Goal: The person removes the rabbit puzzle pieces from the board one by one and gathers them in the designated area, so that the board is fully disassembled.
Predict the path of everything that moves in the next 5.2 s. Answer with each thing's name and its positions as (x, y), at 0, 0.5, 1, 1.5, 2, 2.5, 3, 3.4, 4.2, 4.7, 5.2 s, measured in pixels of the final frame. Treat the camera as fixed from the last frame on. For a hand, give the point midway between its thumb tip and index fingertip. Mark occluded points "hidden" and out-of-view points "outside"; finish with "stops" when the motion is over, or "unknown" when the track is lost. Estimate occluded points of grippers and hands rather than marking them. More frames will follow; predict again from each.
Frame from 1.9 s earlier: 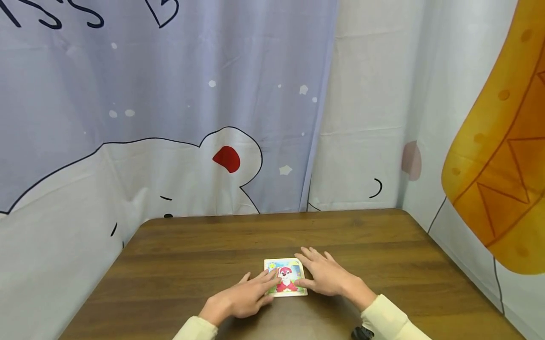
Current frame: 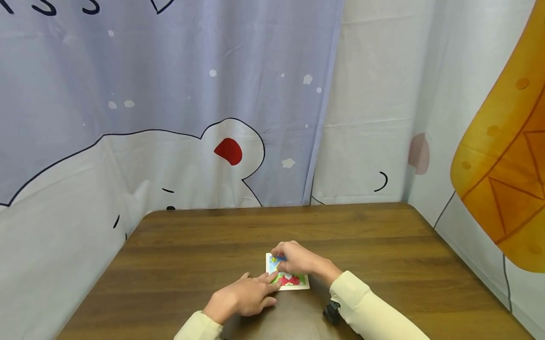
right hand: (272, 259) (271, 258) (269, 260) (270, 260) (272, 259) (271, 256) (270, 257) (270, 259) (266, 257) (266, 254) (267, 247)

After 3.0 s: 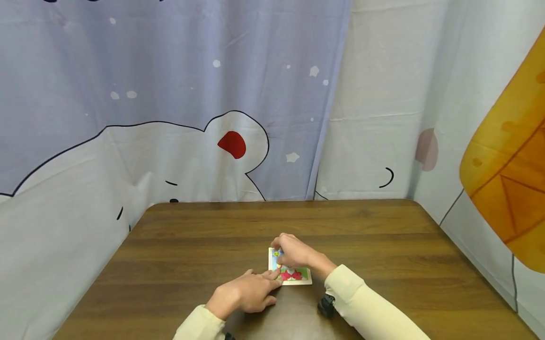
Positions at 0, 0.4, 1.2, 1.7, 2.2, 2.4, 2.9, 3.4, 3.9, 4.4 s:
puzzle piece with yellow sun: (276, 254) (276, 253) (276, 252) (276, 248) (276, 247) (277, 246) (283, 244) (301, 243) (318, 243) (324, 251)
right hand: (273, 252) (273, 254) (269, 252) (269, 249) (270, 242) (270, 241) (277, 245) (293, 243) (313, 239) (319, 247)

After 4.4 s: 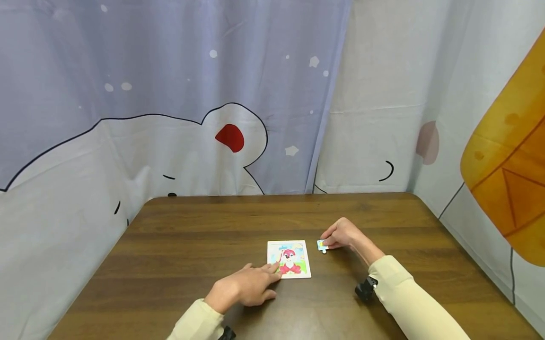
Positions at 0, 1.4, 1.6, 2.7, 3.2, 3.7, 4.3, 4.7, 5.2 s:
blue and red puzzle piece: (287, 249) (287, 249) (287, 249) (287, 249) (287, 249) (285, 246) (285, 243) (288, 240) (301, 237)
right hand: (319, 241) (320, 243) (320, 243) (288, 244) (278, 248) (276, 247) (277, 243) (280, 239) (295, 237)

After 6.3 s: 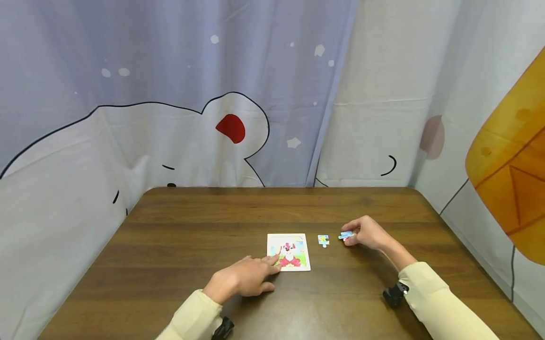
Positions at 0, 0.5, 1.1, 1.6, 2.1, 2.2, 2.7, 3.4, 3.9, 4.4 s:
right hand: (339, 236) (336, 241) (335, 240) (336, 240) (336, 239) (336, 239) (328, 223) (303, 229) (295, 235) (292, 240)

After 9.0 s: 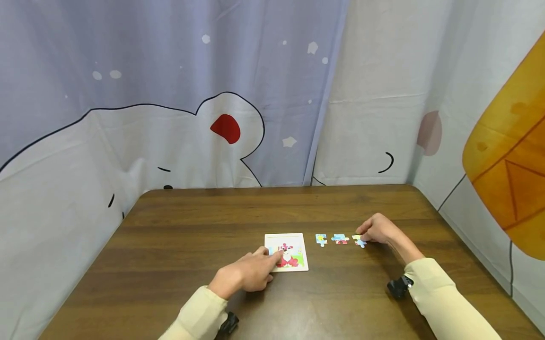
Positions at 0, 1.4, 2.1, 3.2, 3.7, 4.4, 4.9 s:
left hand: (276, 265) (273, 276) (274, 276) (277, 281) stops
right hand: (356, 236) (326, 222) (280, 240) (272, 247) stops

